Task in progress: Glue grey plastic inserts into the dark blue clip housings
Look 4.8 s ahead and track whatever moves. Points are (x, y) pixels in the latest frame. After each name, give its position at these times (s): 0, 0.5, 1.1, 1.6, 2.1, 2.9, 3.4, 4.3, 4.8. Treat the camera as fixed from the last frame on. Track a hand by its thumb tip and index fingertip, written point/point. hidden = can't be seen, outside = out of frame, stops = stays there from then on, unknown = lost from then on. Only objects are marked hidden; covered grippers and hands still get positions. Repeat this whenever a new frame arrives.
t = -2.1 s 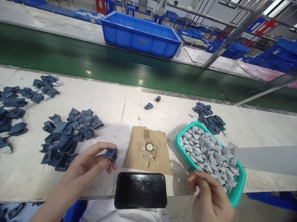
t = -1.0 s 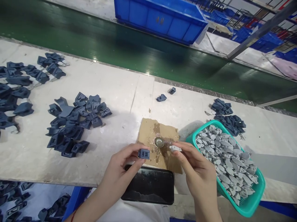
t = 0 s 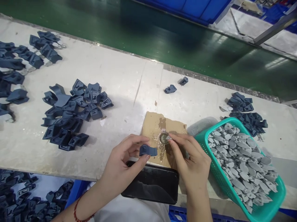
dark blue clip housing: (148, 150) (148, 151) (146, 150) (145, 151) (145, 151) (144, 157) (144, 164) (113, 140) (113, 140)
grey plastic insert: (168, 138) (171, 137) (170, 145) (157, 150) (153, 151) (153, 153) (154, 160) (123, 137) (123, 137)
left hand: (148, 151)/(150, 144) (151, 153)/(150, 146) (146, 150)/(152, 150) (146, 148)/(152, 153) (146, 148)/(152, 153) (151, 158)/(154, 157) (155, 168)/(155, 162) outside outside
right hand: (172, 141)/(167, 137) (173, 140)/(170, 137) (172, 143)/(171, 142) (158, 149)/(160, 150) (154, 150)/(156, 152) (155, 150)/(158, 159) (155, 160)/(154, 165) outside unknown

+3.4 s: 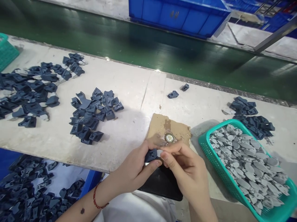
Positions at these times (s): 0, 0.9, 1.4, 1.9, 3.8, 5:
dark blue clip housing: (151, 155) (125, 136) stops
grey plastic insert: (160, 153) (133, 133) stops
left hand: (161, 159)/(160, 155) (157, 209)/(152, 204) (163, 215)/(146, 205) (175, 214)/(149, 206) (168, 194)/(143, 193) (164, 181)/(156, 193)
right hand: (160, 152)/(159, 156) outside unknown

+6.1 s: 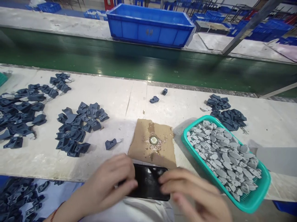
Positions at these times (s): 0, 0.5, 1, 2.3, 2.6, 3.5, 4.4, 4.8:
dark blue clip housing: (103, 117) (103, 117) hidden (137, 148) (138, 148) (140, 148) (138, 148) (140, 150)
grey plastic insert: hidden hidden hidden (164, 144) (161, 137) (153, 139) (160, 138) (160, 141)
left hand: (136, 176)/(131, 182) (128, 127)/(130, 127) (122, 115)/(121, 108) (143, 151)/(145, 146) (144, 152)/(145, 146) (144, 151)/(147, 145) (144, 152)/(148, 145) (143, 153)/(150, 148)

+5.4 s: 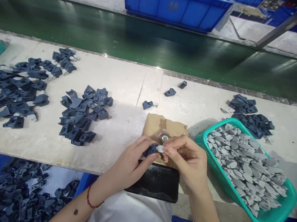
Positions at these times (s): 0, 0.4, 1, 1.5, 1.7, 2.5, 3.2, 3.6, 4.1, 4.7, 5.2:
dark blue clip housing: (151, 150) (152, 149) (150, 153) (143, 144) (136, 118) (150, 99) stops
grey plastic insert: (161, 149) (160, 149) (157, 152) (153, 140) hidden hidden hidden hidden hidden hidden hidden
dark blue clip housing: (103, 115) (103, 115) (103, 115) (103, 115) (103, 115) (102, 115) (102, 116) (104, 118) (134, 137) (135, 140) (147, 143)
grey plastic insert: hidden hidden hidden hidden hidden hidden (218, 149) (208, 155) (172, 139) (160, 138) (166, 141)
left hand: (157, 153)/(163, 151) (157, 152)/(162, 151) (155, 156)/(158, 159) (150, 145)/(155, 141) (140, 120)/(145, 110) (136, 106)/(137, 98) (102, 117)/(105, 113) (104, 120)/(108, 117) (135, 137)/(138, 134) (137, 142)/(144, 134) (152, 149)/(155, 144)
right hand: (165, 146)/(167, 152) (164, 146)/(166, 153) (161, 150)/(163, 160) (170, 146)/(164, 145) (182, 150)/(179, 138) (216, 148)/(214, 149) (219, 151)/(219, 151) (214, 151)/(206, 150) (173, 133)/(171, 140) (162, 137)/(160, 142) (167, 134)/(166, 143)

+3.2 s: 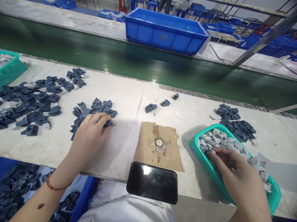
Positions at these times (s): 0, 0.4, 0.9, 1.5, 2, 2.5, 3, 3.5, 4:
dark blue clip housing: (108, 123) (111, 125) (136, 141) (137, 144) (148, 148) (149, 149) (149, 150) (149, 149) (147, 151)
grey plastic insert: (210, 152) (199, 154) (170, 143) (159, 142) (164, 144) (156, 146) (155, 146) (155, 145) (153, 148)
left hand: (109, 124)/(111, 121) (112, 127)/(114, 124) (137, 142)/(140, 139) (139, 146)/(145, 139) (153, 151)/(155, 148) (153, 152)/(154, 147) (153, 151)/(156, 148) (154, 150)/(155, 149) (152, 152)/(154, 153)
right hand: (210, 153)/(212, 153) (202, 149)/(197, 150) (170, 137)/(169, 144) (160, 141)/(160, 146) (165, 138)/(165, 146) (157, 140)/(158, 152) (156, 141)/(158, 153) (156, 141)/(158, 152) (153, 142)/(157, 155)

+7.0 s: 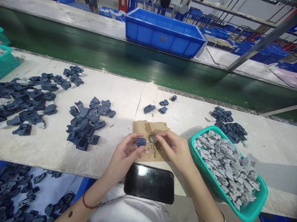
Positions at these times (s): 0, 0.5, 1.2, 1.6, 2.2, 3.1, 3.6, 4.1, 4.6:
dark blue clip housing: (141, 142) (142, 145) (143, 143) (140, 144) (141, 146) (143, 150) stops
grey plastic insert: (156, 138) (153, 139) (159, 137) (160, 137) (163, 136) (155, 146) (151, 147) (150, 148) (147, 149)
left hand: (147, 146)/(145, 136) (149, 151)/(148, 138) (147, 147)/(146, 140) (146, 147)/(148, 140) (146, 148)/(142, 145) (149, 151)/(143, 151) (149, 151)/(143, 151) (148, 153)/(145, 152) (146, 152)/(144, 153)
right hand: (158, 137)/(157, 140) (155, 138)/(153, 142) (161, 135)/(159, 138) (162, 134)/(160, 138) (165, 133)/(163, 136) (154, 143)/(155, 145) (151, 144)/(152, 148) (150, 145)/(152, 152) (148, 145)/(152, 156)

